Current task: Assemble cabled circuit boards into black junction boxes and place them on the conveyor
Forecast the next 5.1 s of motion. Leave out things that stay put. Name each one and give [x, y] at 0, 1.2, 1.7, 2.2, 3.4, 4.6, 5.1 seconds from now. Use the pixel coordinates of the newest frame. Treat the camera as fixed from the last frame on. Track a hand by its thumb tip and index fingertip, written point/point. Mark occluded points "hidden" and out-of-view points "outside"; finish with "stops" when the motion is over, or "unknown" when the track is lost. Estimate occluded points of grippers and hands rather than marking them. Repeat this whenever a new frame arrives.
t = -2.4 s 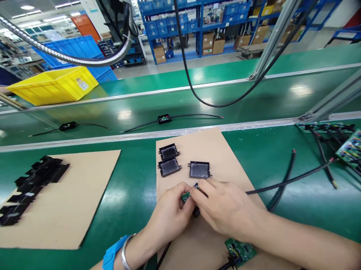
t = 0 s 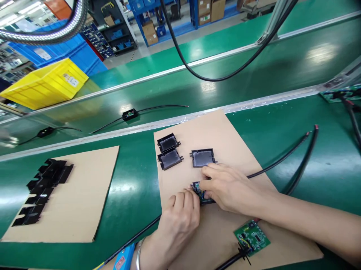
green circuit board with cables: [201, 192] [210, 192] [209, 190] [211, 187] [201, 192] [202, 158] [155, 105]
black junction box: [202, 195] [211, 194] [209, 192] [211, 189] [203, 194] [202, 158] [155, 105]
left hand: [186, 197]/[191, 192] [201, 205]/[215, 201] [204, 209]/[212, 205] [212, 209]/[224, 204] [206, 213]/[219, 202] [170, 171]/[177, 165] [214, 184]/[210, 156]
right hand: [208, 189]/[207, 193] [235, 190]/[229, 196] [234, 196]/[233, 203] [236, 199]/[235, 201] [226, 204]/[211, 182] [246, 137]/[238, 141] [260, 231]/[259, 223]

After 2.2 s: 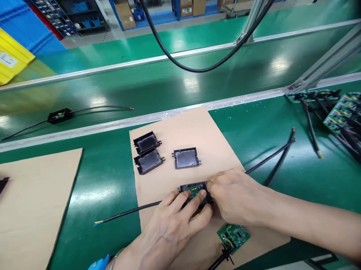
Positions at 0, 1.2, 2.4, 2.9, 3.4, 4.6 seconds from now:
green circuit board with cables: [195, 194] [183, 203] [184, 165] [123, 97] stops
black junction box: [195, 195] [184, 205] [184, 165] [123, 97] stops
green circuit board with cables: [233, 236] [233, 236] [233, 236] [232, 236] [203, 207] [190, 194]
black junction box: [186, 157] [186, 157] [186, 157] [189, 158] [192, 194] [189, 198]
left hand: [196, 215]/[208, 206] [190, 220]/[203, 206] [149, 177]/[158, 170] [198, 187]/[193, 157] [208, 240]/[207, 212] [183, 211]/[186, 184]
right hand: [220, 199]/[218, 201] [210, 207]/[195, 185] [229, 137]/[222, 141] [242, 231]/[241, 223] [223, 206]/[228, 211] [199, 192]/[193, 191]

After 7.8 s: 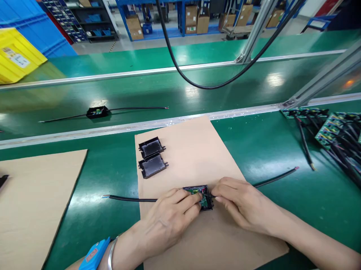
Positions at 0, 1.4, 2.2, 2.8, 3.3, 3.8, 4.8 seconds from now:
green circuit board with cables: [199, 197] [197, 196] [196, 197] [180, 109] [110, 116] stops
black junction box: [198, 199] [197, 198] [197, 198] [180, 109] [110, 116] stops
black junction box: [151, 148] [151, 148] [151, 148] [151, 148] hidden hidden [175, 170]
green circuit board with cables: hidden hidden hidden hidden hidden outside [355, 157]
green circuit board with cables: hidden hidden hidden hidden hidden outside [296, 148]
green circuit board with cables: hidden hidden hidden hidden hidden outside [298, 154]
left hand: [187, 212]/[201, 208] [183, 217]/[204, 204] [190, 226]/[210, 203] [150, 120]/[150, 122] unknown
right hand: [222, 198]/[216, 204] [221, 194]/[211, 192] [221, 195]/[211, 198] [205, 101]/[201, 103] [329, 113]/[332, 106] outside outside

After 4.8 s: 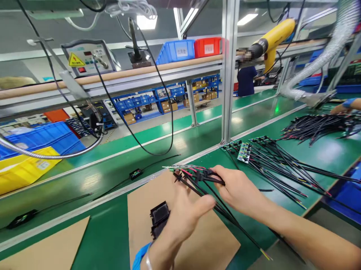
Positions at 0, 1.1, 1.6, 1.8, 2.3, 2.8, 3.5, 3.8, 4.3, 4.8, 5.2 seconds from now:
black junction box: [160, 213] [160, 213] [160, 213] [160, 213] [160, 213] [160, 213] [160, 213] [160, 213] [162, 216] [163, 221] [164, 223]
green circuit board with cables: [179, 170] [189, 211] [195, 226] [207, 244] [188, 208] [175, 210] [151, 211] [156, 215] [156, 205] [156, 213] [157, 214]
green circuit board with cables: [182, 171] [196, 231] [200, 240] [204, 245] [187, 221] [185, 226] stops
green circuit board with cables: [184, 173] [199, 245] [201, 252] [198, 247] [191, 235] [190, 243] stops
green circuit board with cables: [186, 175] [204, 264] [207, 269] [198, 265] outside outside stops
left hand: [201, 186]/[194, 169] [198, 257]/[195, 242] [197, 262]/[195, 246] [202, 267]/[195, 246] outside/[174, 233] [175, 246]/[156, 206] [153, 211]/[152, 214] [153, 225]/[154, 207] [147, 218]/[152, 196] [156, 222]/[156, 206] [155, 224]/[156, 208]
right hand: [217, 179]/[213, 181] [191, 226]/[193, 216] [201, 241]/[199, 232] [207, 235]/[205, 238] [183, 221]/[185, 222] [172, 216]/[177, 219] [162, 207]/[158, 210] [162, 210]/[160, 209] [159, 198]/[162, 199] [164, 205]/[163, 209] [165, 207]/[163, 211]

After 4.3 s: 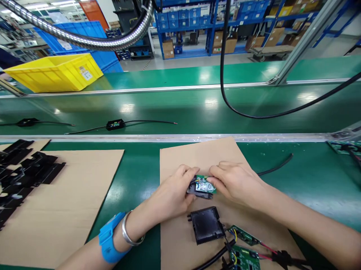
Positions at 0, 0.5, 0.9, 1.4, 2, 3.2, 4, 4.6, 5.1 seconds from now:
black junction box: [200, 191] [200, 195] [201, 199] [199, 200] [192, 199] [198, 198] [196, 198] [205, 195] [207, 199]
green circuit board with cables: [204, 184] [201, 192] [202, 194] [201, 196] [199, 196] [203, 196] [201, 196] [208, 194] [205, 200]
left hand: [189, 194]/[200, 169] [200, 205]/[201, 183] [199, 206]/[202, 186] [202, 207]/[199, 189] [201, 204]/[199, 191] [200, 210]/[201, 190] [202, 209]/[201, 191] [202, 209]/[205, 199] [201, 209]/[205, 199]
right hand: [210, 178]/[212, 179] [213, 187]/[212, 193] [214, 191]/[211, 194] [207, 193]/[208, 192] [205, 197]/[204, 192] [205, 188]/[205, 186] [209, 197]/[212, 200] [229, 194]/[223, 194] [214, 194]/[210, 193]

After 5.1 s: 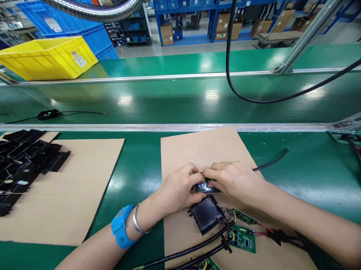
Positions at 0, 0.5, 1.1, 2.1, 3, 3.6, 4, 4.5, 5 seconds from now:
black junction box: [206, 186] [201, 185] [208, 183] [209, 182] [212, 182] [213, 182] [213, 182] [209, 182] [213, 183]
green circuit board with cables: [205, 185] [201, 184] [206, 184] [208, 182] [213, 182] [214, 182] [214, 181] [208, 183] [212, 184]
left hand: [201, 193]/[205, 185] [202, 196]/[200, 180] [196, 180]/[198, 182] [193, 180]/[196, 182] [204, 193]/[208, 195] [200, 194]/[209, 197] [202, 197]/[214, 197] [207, 195]/[208, 172] [206, 195]/[207, 173]
right hand: [214, 180]/[210, 180] [213, 181]/[207, 177] [209, 181]/[209, 182] [218, 186]/[209, 188] [222, 194]/[217, 175] [238, 181]/[226, 187] [232, 186]/[227, 190] [210, 175]/[207, 173] [211, 175]/[209, 171]

